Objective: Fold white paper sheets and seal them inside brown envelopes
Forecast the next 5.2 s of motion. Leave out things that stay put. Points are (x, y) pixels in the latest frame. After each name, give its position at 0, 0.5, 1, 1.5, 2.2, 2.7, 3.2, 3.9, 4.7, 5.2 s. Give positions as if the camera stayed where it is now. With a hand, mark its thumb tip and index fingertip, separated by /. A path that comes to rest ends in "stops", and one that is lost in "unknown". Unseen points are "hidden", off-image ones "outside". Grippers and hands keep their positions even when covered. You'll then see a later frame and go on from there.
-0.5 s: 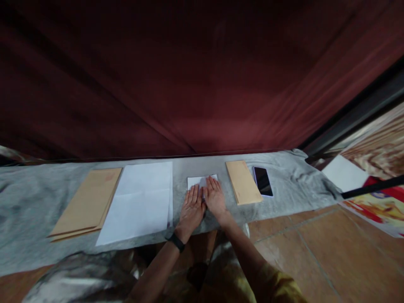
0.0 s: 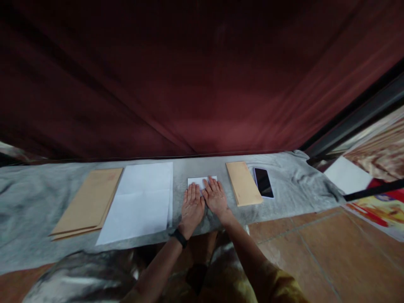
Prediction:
folded white paper: (203, 187) (202, 188) (203, 188) (203, 187) (206, 186) (205, 210) (200, 205) (202, 199) (206, 196) (206, 196)
left hand: (200, 199)/(198, 187) (197, 193)/(191, 181) (193, 198)/(192, 189) (193, 189)/(192, 191) (197, 193)/(193, 192) (194, 191)/(193, 189) (186, 192)/(186, 197) (188, 193)/(188, 194) (187, 208)/(198, 199) (196, 206)/(202, 195)
right hand: (204, 192)/(204, 181) (205, 192)/(206, 181) (205, 191)/(206, 181) (204, 193)/(206, 182) (213, 188)/(212, 186) (206, 192)/(205, 195) (210, 195)/(210, 197) (215, 194)/(216, 194) (225, 211)/(214, 202) (205, 202)/(203, 191)

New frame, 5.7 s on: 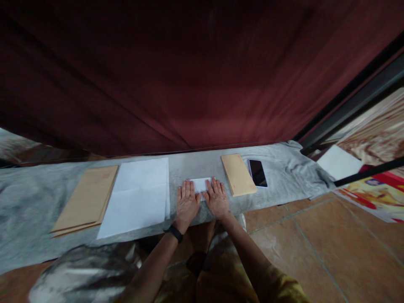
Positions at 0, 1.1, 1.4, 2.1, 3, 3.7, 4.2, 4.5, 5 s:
folded white paper: (201, 189) (201, 190) (201, 190) (201, 190) (202, 189) (201, 186) (204, 181) (206, 178) (207, 177)
left hand: (197, 195)/(193, 183) (199, 216)/(193, 199) (196, 217)/(192, 200) (198, 201)/(196, 188) (197, 197)/(190, 185) (196, 198)/(190, 184) (201, 203)/(201, 190) stops
right hand: (204, 194)/(207, 181) (206, 193)/(209, 182) (195, 196)/(194, 185) (203, 197)/(205, 185) (213, 188)/(215, 179) (216, 181)/(213, 181) unknown

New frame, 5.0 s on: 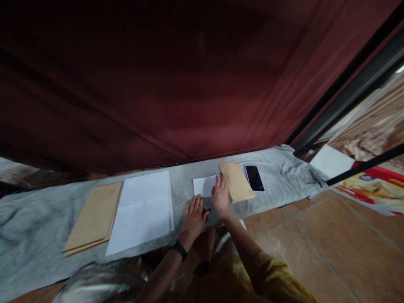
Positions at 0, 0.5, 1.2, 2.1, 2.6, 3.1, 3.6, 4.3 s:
left hand: (206, 212)/(203, 199) (203, 207)/(201, 196) (204, 197)/(200, 186) (131, 231)/(119, 226) (129, 236)/(122, 229) (163, 224)/(161, 211) (207, 200)/(205, 188) (205, 192)/(200, 181)
right hand: (215, 188)/(216, 177) (209, 194)/(210, 184) (210, 195)/(210, 185) (180, 214)/(175, 204) (168, 219)/(164, 208) (181, 212)/(175, 202) (210, 194)/(210, 185) (210, 193)/(212, 183)

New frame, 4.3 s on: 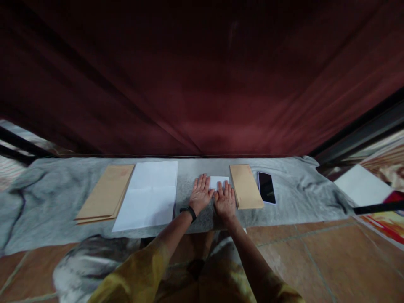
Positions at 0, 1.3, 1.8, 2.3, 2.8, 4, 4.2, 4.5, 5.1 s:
left hand: (212, 191)/(209, 178) (209, 210)/(208, 197) (208, 211)/(207, 197) (209, 211)/(207, 197) (206, 193)/(208, 181) (208, 193)/(207, 182) (208, 200)/(209, 189) (209, 208)/(209, 195) (203, 204)/(207, 195)
right hand: (216, 193)/(220, 183) (215, 203)/(217, 192) (216, 203)/(219, 192) (213, 188)/(216, 179) stops

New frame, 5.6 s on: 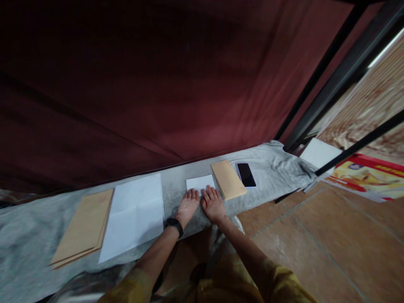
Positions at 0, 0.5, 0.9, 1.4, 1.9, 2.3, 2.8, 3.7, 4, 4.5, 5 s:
folded white paper: (200, 186) (198, 188) (194, 194) (196, 195) (197, 190) (196, 200) (194, 196) (206, 187) stops
left hand: (192, 201)/(198, 193) (188, 202)/(196, 195) (184, 195)/(182, 189) (189, 196)/(186, 199) (189, 197)/(186, 197) (183, 193)/(184, 192) (184, 195)/(182, 193) (190, 207)/(190, 204) (190, 206)/(191, 202) (198, 214)/(199, 202) (200, 217)/(202, 205)
right hand: (203, 201)/(203, 191) (208, 197)/(203, 189) (206, 193)/(203, 194) (205, 202)/(206, 199) (207, 196)/(208, 197) (210, 194)/(207, 195) (205, 201)/(207, 200) (203, 199)/(205, 202) (203, 203)/(205, 206) (200, 199)/(197, 190) (201, 198)/(199, 188)

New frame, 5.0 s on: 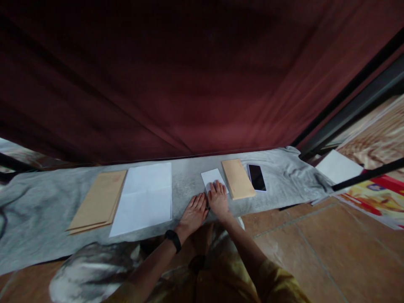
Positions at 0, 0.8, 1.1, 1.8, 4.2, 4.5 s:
brown envelope: (100, 199) (100, 199) (100, 199) (100, 199) (128, 197) (136, 211)
left hand: (206, 211)/(209, 199) (208, 212)/(208, 201) (209, 212)/(208, 201) (201, 214)/(202, 203) (139, 204)/(134, 205) (161, 211)/(155, 210)
right hand: (209, 193)/(208, 183) (206, 187)/(204, 178) stops

